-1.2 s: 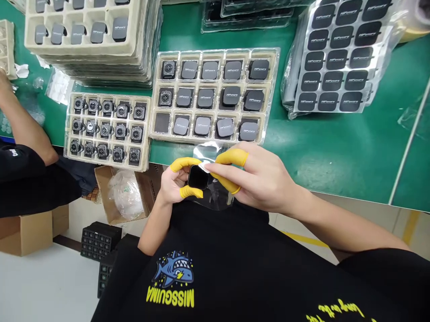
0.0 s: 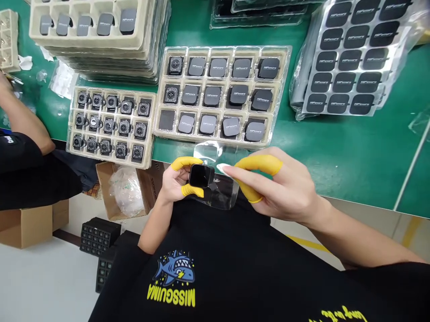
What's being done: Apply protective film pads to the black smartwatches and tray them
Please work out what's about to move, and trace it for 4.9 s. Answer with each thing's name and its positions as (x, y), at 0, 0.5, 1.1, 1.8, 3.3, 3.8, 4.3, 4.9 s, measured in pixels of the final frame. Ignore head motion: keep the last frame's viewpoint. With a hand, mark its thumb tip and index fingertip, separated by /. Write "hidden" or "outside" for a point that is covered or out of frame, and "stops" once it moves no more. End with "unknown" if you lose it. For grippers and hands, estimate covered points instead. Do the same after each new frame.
black smartwatch: (199, 176) (202, 176) (200, 178) (198, 177) (196, 178) (203, 189) (194, 185) (202, 187)
small white wiping cloth: (223, 168) (201, 181) (213, 187) (210, 177) (327, 137) (353, 139) stops
clear backing sheet with film pads: (218, 177) (218, 171) (220, 174) (213, 174) (216, 177) (221, 185) (203, 169) (211, 176)
left hand: (205, 201)/(198, 163) (205, 203)/(202, 166) (204, 203)/(199, 165) (201, 200)/(195, 164) (198, 203)/(197, 165) (197, 219)/(210, 179) (193, 215)/(195, 172) (206, 212)/(204, 174)
right hand: (240, 173)/(219, 168) (216, 187)/(199, 182) (229, 191)/(211, 189) (225, 184)/(206, 178) (317, 142)/(330, 132) (232, 171)/(217, 151) (226, 165)/(239, 132) (211, 182)/(213, 172)

